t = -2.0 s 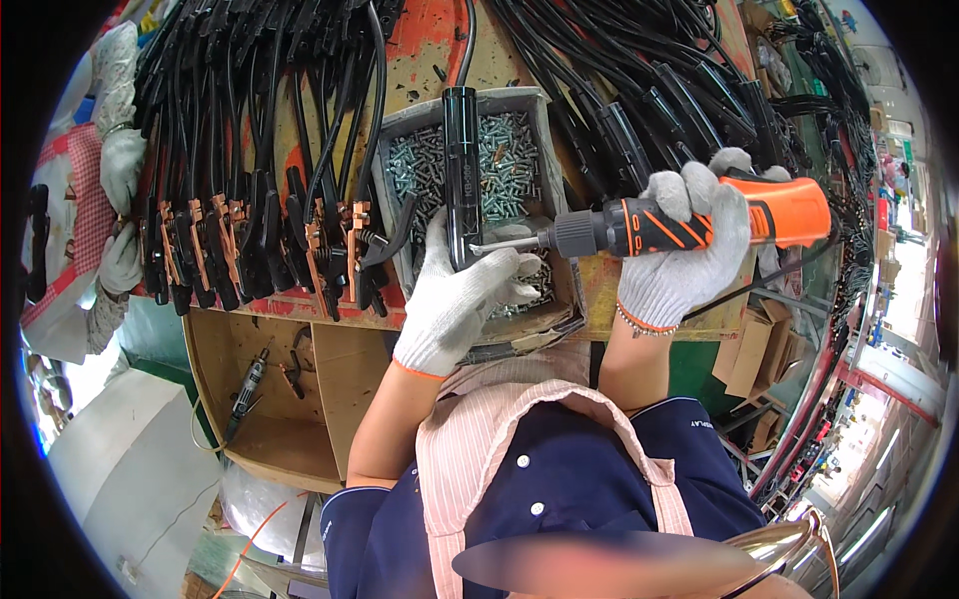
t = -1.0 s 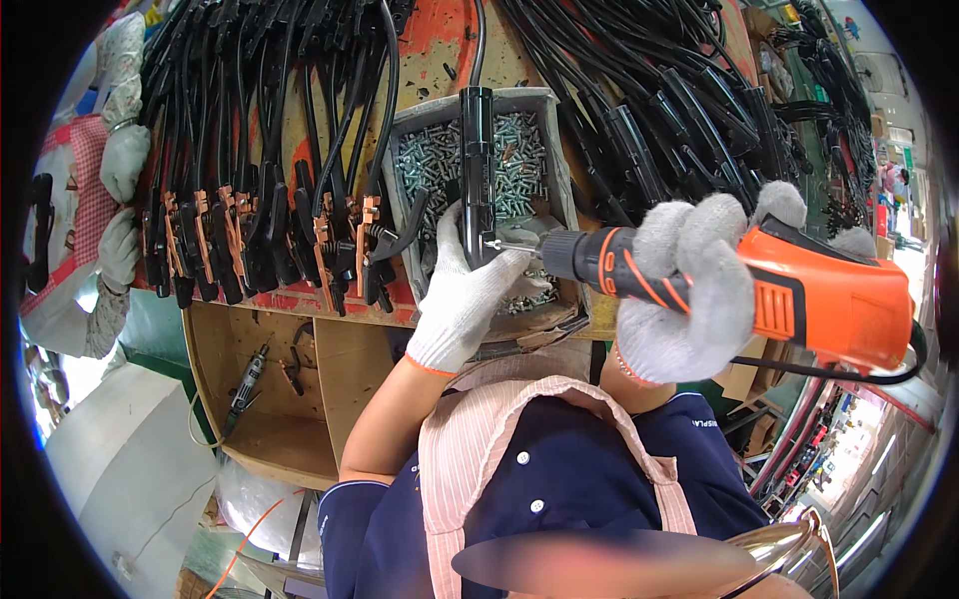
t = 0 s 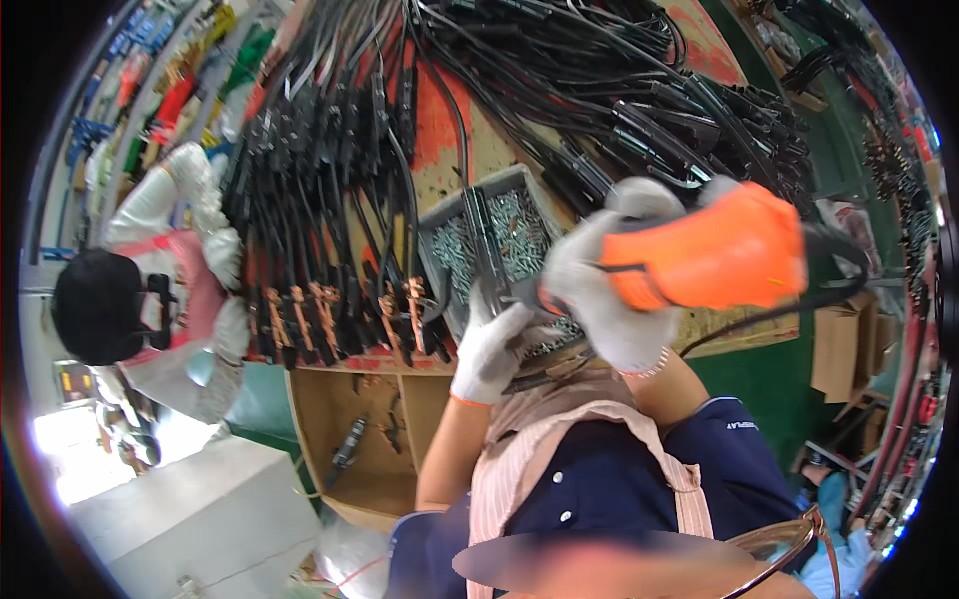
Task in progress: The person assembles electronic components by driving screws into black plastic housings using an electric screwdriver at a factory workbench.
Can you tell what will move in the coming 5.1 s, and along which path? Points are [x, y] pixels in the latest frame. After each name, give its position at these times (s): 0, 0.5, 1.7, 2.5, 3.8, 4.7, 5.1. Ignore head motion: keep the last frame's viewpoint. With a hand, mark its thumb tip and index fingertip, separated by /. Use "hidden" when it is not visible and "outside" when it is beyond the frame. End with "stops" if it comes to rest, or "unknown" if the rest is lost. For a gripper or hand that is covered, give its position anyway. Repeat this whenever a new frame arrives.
orange electric screwdriver: [667, 262] [813, 322] [520, 263] [520, 263] [522, 262] [733, 267] [681, 267]
black electrode holder with cable: [485, 252] [629, 187] hidden hidden hidden hidden hidden
black electrode holder with cable: [421, 311] [421, 311] [436, 289] [467, 213] [459, 251] [458, 250] [468, 250]
left hand: [524, 308]/[500, 270] [675, 250]/[632, 210] [451, 290]/[433, 290] [432, 243]/[415, 208] [495, 294]/[490, 272] [493, 294]/[496, 289] [500, 290]/[504, 300]
right hand: [580, 274]/[614, 217] [830, 306]/[866, 299] [406, 158]/[413, 100] [424, 119]/[422, 124] [520, 264]/[523, 204] [778, 230]/[808, 173] [645, 255]/[754, 182]

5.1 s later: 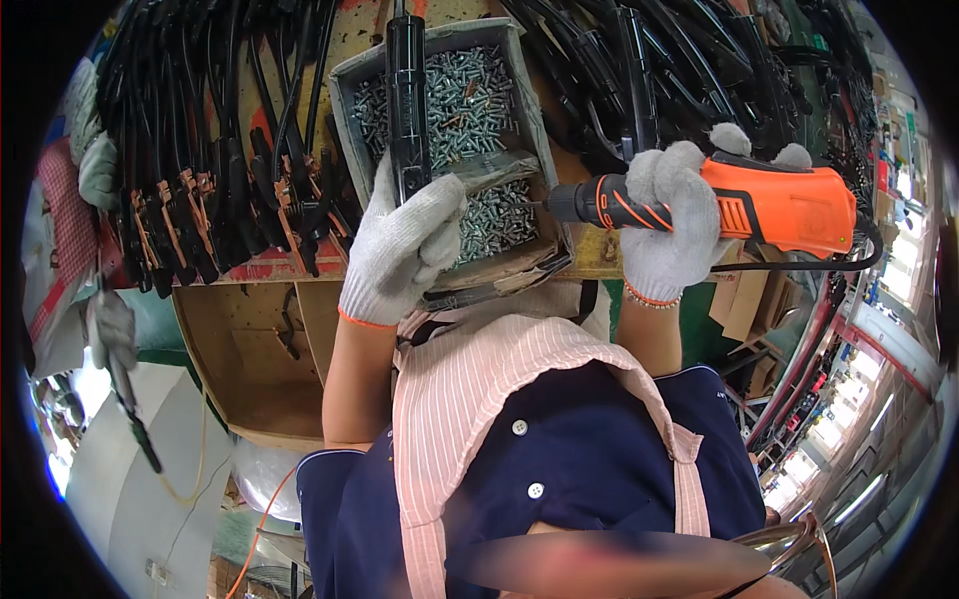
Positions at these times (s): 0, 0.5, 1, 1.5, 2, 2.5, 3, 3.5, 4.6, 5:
orange electric screwdriver: [707, 207] [705, 211] [717, 218] [689, 227] [688, 269] [702, 231] [640, 101] [710, 142] [692, 160] [686, 157]
black electrode holder with cable: [408, 117] [402, 112] [416, 129] [417, 126] [421, 124] [423, 121] [385, 120] [400, 123] [423, 118] [425, 117]
left hand: [448, 175]/[451, 189] [446, 175]/[453, 188] [372, 158]/[439, 149] [363, 159]/[434, 142] [374, 157]/[429, 140] [375, 158]/[439, 151] [432, 197]/[436, 201] [465, 191]/[441, 164] [475, 184]/[444, 154] [477, 181]/[450, 156]
right hand: [682, 183]/[801, 156] [688, 189]/[801, 159] [774, 207]/[826, 182] [706, 204]/[808, 172] [630, 248]/[724, 199] [689, 244]/[850, 181] [629, 96]/[731, 47] [773, 114]/[796, 92] [749, 142]/[810, 109] [723, 131]/[803, 109]

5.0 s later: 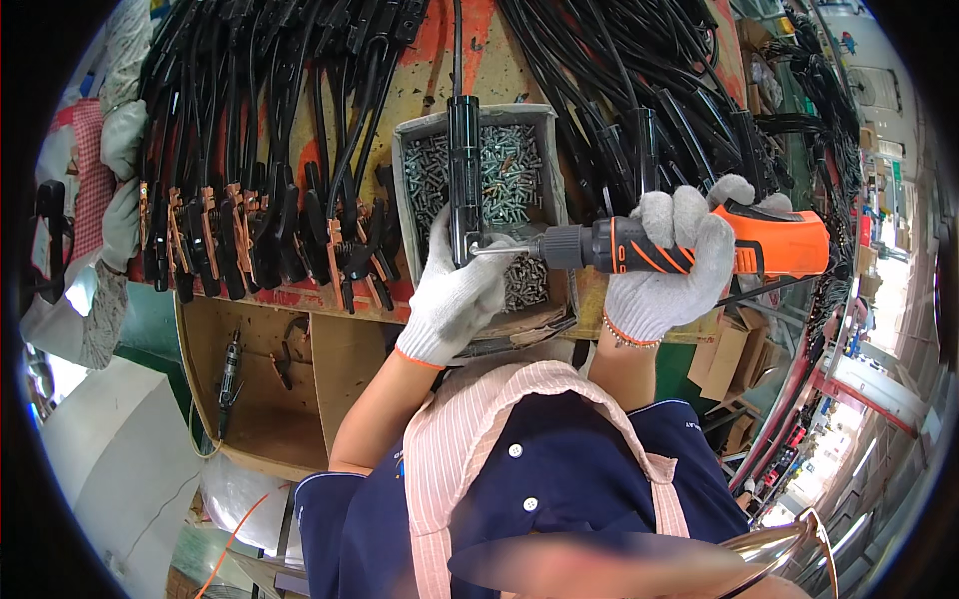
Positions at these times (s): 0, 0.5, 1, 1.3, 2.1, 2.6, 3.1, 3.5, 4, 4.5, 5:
orange electric screwdriver: [686, 244] [704, 272] [686, 287] [677, 289] [751, 345] [759, 323] [495, 189] [519, 184] [522, 182] [520, 172] [526, 195]
black electrode holder with cable: [465, 180] [473, 182] [474, 186] [454, 186] [677, 149] hidden hidden hidden hidden hidden hidden
black electrode holder with cable: hidden hidden hidden hidden hidden hidden hidden [369, 260] [355, 231] [343, 207] [370, 251]
black and copper clamp with cable: hidden hidden hidden hidden hidden hidden [322, 224] [274, 239] [244, 233] stops
left hand: [507, 246]/[482, 218] [512, 249]/[467, 205] [512, 257]/[465, 216] [489, 267]/[452, 212] [632, 205]/[605, 132] [690, 210]/[684, 124] [408, 235]/[387, 224] [313, 230]/[290, 233] [380, 228]/[362, 214] [377, 253]/[371, 230] [394, 264]/[372, 254]
right hand: [716, 226]/[780, 204] [695, 248]/[810, 222] [617, 260]/[693, 221] [576, 251]/[634, 214] [775, 341]/[818, 348] [795, 336]/[821, 308] [491, 213]/[537, 116] [524, 177]/[570, 110] [503, 184]/[528, 129] [509, 178]/[533, 125] outside

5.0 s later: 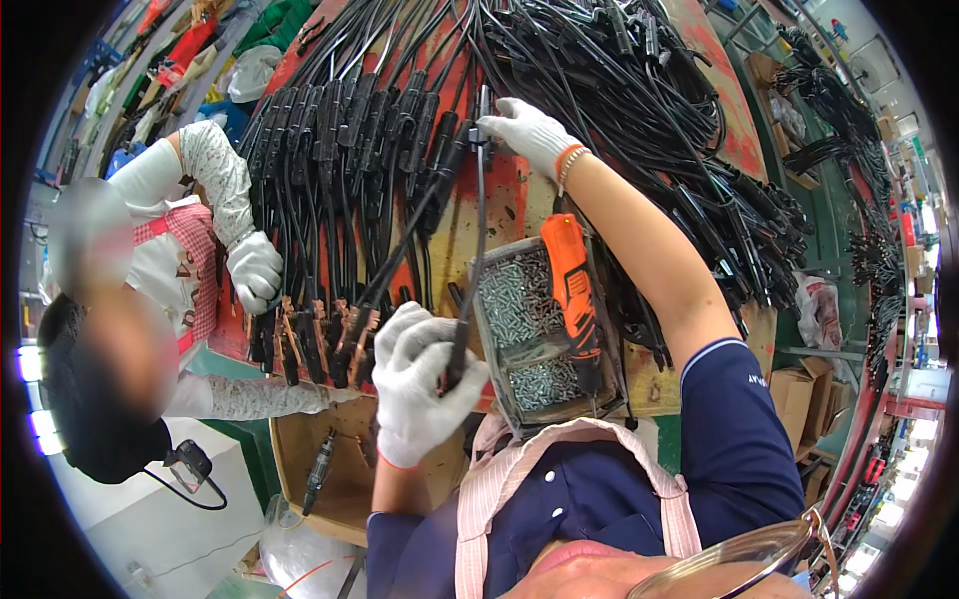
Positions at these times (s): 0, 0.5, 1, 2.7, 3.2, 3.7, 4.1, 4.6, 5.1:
orange electric screwdriver: [572, 299] [572, 299] [572, 299] [565, 290] [741, 359] [703, 372] [700, 378] [741, 329] [745, 363]
black electrode holder with cable: [456, 356] [465, 285] [506, 293] [498, 305] [501, 305] [515, 309] [494, 299] [539, 304] [537, 292]
left hand: [475, 366]/[458, 360] [450, 336]/[414, 290] [467, 288]/[433, 250] [528, 355]/[527, 330] [534, 360]/[524, 330] [552, 371]/[530, 336] [536, 351]/[525, 328] [581, 347]/[541, 294] [585, 334]/[548, 285]
right hand: [478, 123]/[497, 118] [439, 250]/[446, 243] [481, 192]/[485, 201] [563, 343]/[595, 255] [767, 382]/[814, 299] [703, 370]/[752, 314] [680, 380]/[704, 366] [761, 312]/[759, 292] [789, 350]/[797, 316]

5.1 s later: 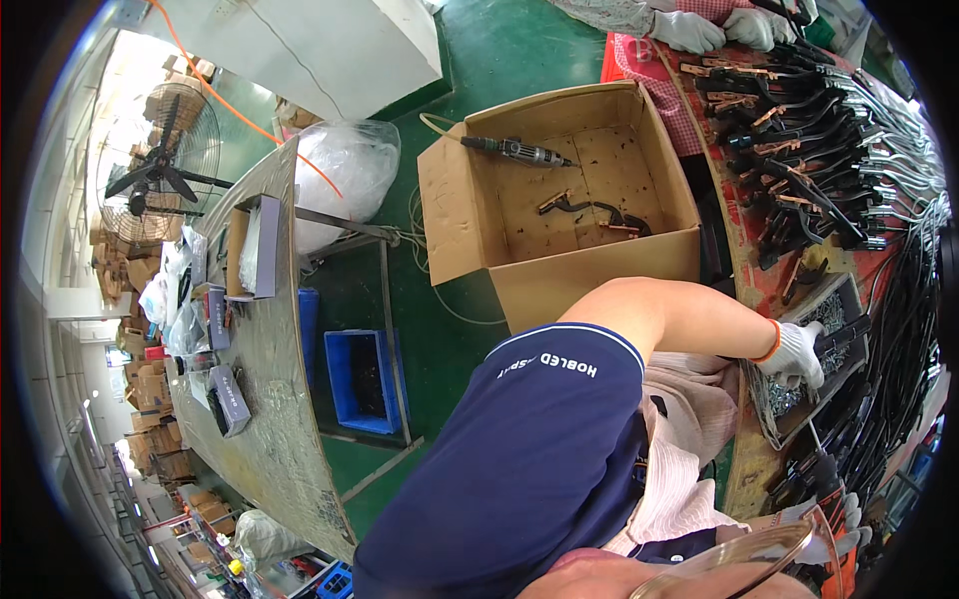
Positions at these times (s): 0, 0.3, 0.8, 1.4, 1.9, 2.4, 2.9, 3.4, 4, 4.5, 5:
orange electric screwdriver: [833, 524] [840, 521] [843, 508] [834, 518] [839, 497] [842, 492] [840, 490] [836, 501] [834, 475] [837, 490] [873, 474]
black electrode holder with cable: [839, 335] [844, 342] [843, 345] [840, 361] [842, 306] [831, 308] [832, 313] [833, 312] [823, 333] stops
left hand: [817, 389]/[821, 345] [818, 393]/[823, 347] [817, 397]/[821, 349] [821, 398]/[819, 362] [819, 325]/[807, 347] [810, 348]/[814, 330] [811, 361]/[817, 340] [810, 364]/[805, 361] [811, 303]/[810, 346] [817, 312]/[810, 350] [818, 321]/[810, 348]
right hand: [859, 540]/[871, 532] [863, 541]/[871, 533] [865, 531]/[881, 516] [852, 527]/[862, 504] [849, 493]/[864, 522] [852, 486]/[866, 502] [855, 488]/[865, 513] [857, 509]/[862, 529] [857, 487]/[861, 488] [859, 498]/[868, 525] [876, 462]/[900, 470]

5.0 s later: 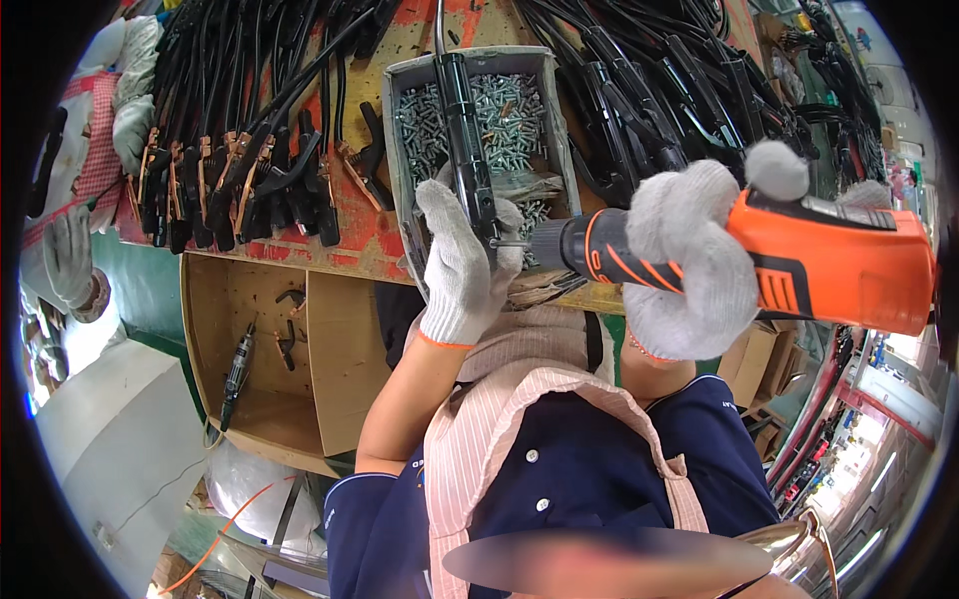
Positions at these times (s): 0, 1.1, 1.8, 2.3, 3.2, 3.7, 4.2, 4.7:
orange electric screwdriver: [730, 258] [702, 144] [712, 149] [720, 192] [716, 202] [688, 178] [694, 159] [804, 291]
black electrode holder with cable: [468, 153] [420, 140] [447, 153] [454, 148] [463, 151] [474, 154] [461, 153] [509, 114]
left hand: [422, 177]/[479, 167] [421, 205]/[454, 209] [499, 223]/[469, 195] [513, 220]/[445, 174] [511, 220]/[454, 175] [520, 216]/[472, 185] [512, 219]/[465, 185] [550, 201]/[527, 179]
right hand: [710, 240]/[791, 158] [677, 114]/[731, 78] [747, 122]/[783, 90] [762, 173]/[842, 148] [745, 183]/[842, 157] [665, 148]/[716, 48] [628, 143]/[725, 44] [819, 280]/[834, 254]

